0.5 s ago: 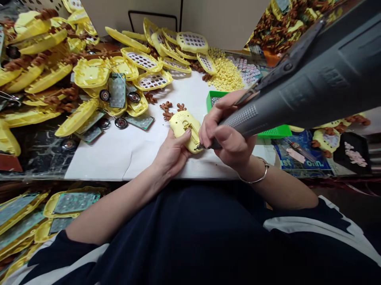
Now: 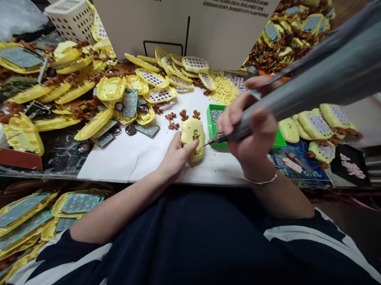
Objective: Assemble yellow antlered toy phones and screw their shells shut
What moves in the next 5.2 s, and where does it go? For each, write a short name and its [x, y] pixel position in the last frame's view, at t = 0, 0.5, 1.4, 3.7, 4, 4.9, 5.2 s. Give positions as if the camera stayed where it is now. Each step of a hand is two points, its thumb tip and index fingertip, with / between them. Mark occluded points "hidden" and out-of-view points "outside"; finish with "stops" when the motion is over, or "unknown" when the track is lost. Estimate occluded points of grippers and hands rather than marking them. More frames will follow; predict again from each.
gray electric screwdriver: [304, 87] outside stops
yellow antlered toy phone: [193, 139] [185, 145] [215, 167] hidden hidden hidden hidden
left hand: [202, 140]/[197, 131] [183, 144]/[185, 138] [217, 181]/[220, 162] [205, 148]/[205, 148] [197, 134]/[198, 136] [108, 87]/[89, 74] [107, 88]/[88, 73]
right hand: [247, 108]/[251, 87] [255, 132]/[260, 121] [218, 175]/[218, 164] unknown

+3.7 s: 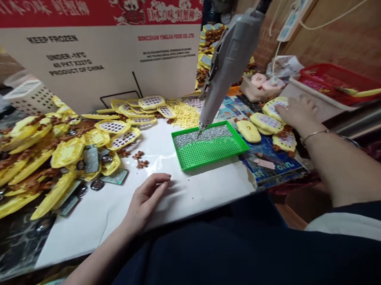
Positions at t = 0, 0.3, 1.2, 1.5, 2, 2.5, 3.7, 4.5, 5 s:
yellow antlered back shell: [68, 152] [68, 152] [63, 152] [60, 154] [95, 192] [148, 188] stops
green circuit board: [91, 159] [91, 159] [91, 159] [91, 159] [126, 211] [165, 216] [132, 200] [133, 198] [145, 186]
small round black speaker: [107, 159] [107, 159] [106, 158] [106, 157] [140, 185] [187, 191] [163, 176] [163, 179] hidden
left hand: [166, 183]/[170, 181] [153, 173]/[158, 173] [61, 153]/[41, 147] [58, 156]/[36, 148] [80, 200]/[72, 180] [139, 187]/[137, 180] [130, 202]/[126, 187] [134, 200]/[127, 185] [134, 193]/[128, 168]

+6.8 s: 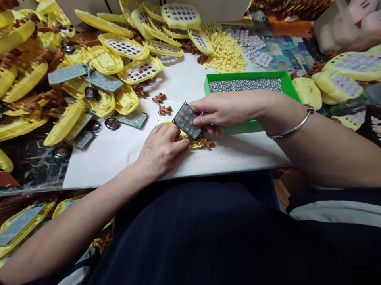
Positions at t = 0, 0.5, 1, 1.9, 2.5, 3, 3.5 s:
yellow antlered back shell: [182, 138] [183, 137] [179, 138] [178, 143] [187, 141] [197, 145] [194, 147]
green circuit board: [188, 120] [186, 122] [183, 127] [181, 141] [189, 140] [199, 144] [196, 146]
left hand: [189, 143]/[185, 144] [189, 144]/[189, 142] [175, 143]/[172, 123] [177, 155]/[160, 113] [185, 146]/[183, 149] [194, 153]/[195, 154] [193, 152]/[194, 153]
right hand: [190, 129]/[196, 130] [189, 130]/[194, 130] [190, 130]/[193, 129] [181, 136]/[176, 137] unknown

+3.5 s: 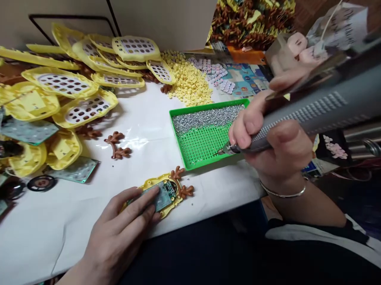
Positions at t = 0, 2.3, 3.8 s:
yellow antlered back shell: [156, 199] [154, 198] [168, 208]
green circuit board: [158, 197] [157, 197] [168, 208]
left hand: [153, 208]/[154, 209] [151, 216]/[154, 218] [158, 230]/[153, 200]

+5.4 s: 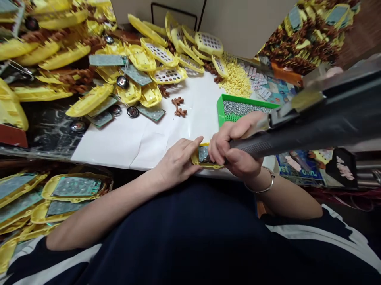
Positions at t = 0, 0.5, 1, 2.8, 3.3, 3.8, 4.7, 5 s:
gray electric screwdriver: [310, 125] [354, 99] outside stops
yellow antlered back shell: [208, 156] [185, 144] [189, 145] stops
green circuit board: [205, 154] [186, 144] [190, 144] stops
yellow front shell with keypad holes: [209, 43] [209, 43] [209, 43] [181, 82] [169, 171] [140, 180] [186, 144] [179, 142]
white rubber keypad: hidden hidden hidden hidden [253, 42] [223, 188] [195, 141] [188, 138]
left hand: [202, 164]/[208, 141] [174, 156]/[180, 131] [197, 135]/[195, 117] [204, 23]/[210, 51] [133, 112]/[191, 129] [124, 168]/[156, 163] [181, 119]/[199, 114] [174, 114]/[200, 114]
right hand: [223, 159]/[240, 144] [361, 76]/outside [275, 103]/[267, 103] [252, 59]/[257, 59] [260, 34]/[257, 38] [217, 176]/[212, 170] [201, 152]/[186, 146] [191, 163]/[183, 146]

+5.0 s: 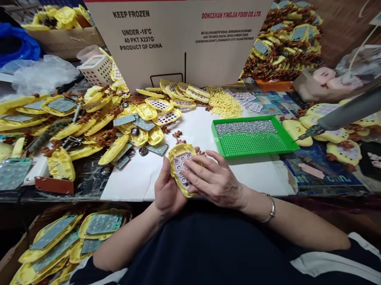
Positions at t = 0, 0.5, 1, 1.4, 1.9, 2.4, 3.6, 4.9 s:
yellow front shell with keypad holes: [183, 169] [179, 162] [171, 158] [178, 159] [174, 162] [169, 163] [172, 165] hidden
white rubber keypad: [183, 168] [178, 160] [171, 156] [179, 156] [175, 159] [170, 159] [174, 161] hidden
left hand: [168, 151]/[191, 145] [159, 147]/[180, 138] [149, 146]/[172, 135] [158, 145]/[182, 136] [153, 149]/[176, 138] [147, 151]/[174, 141] [151, 151]/[178, 144] unknown
right hand: [188, 190]/[180, 174] [209, 107]/[211, 106] [206, 107]/[205, 108] [187, 174]/[185, 173] [186, 184]/[180, 176] [182, 184]/[175, 176] [182, 191]/[176, 180] unknown

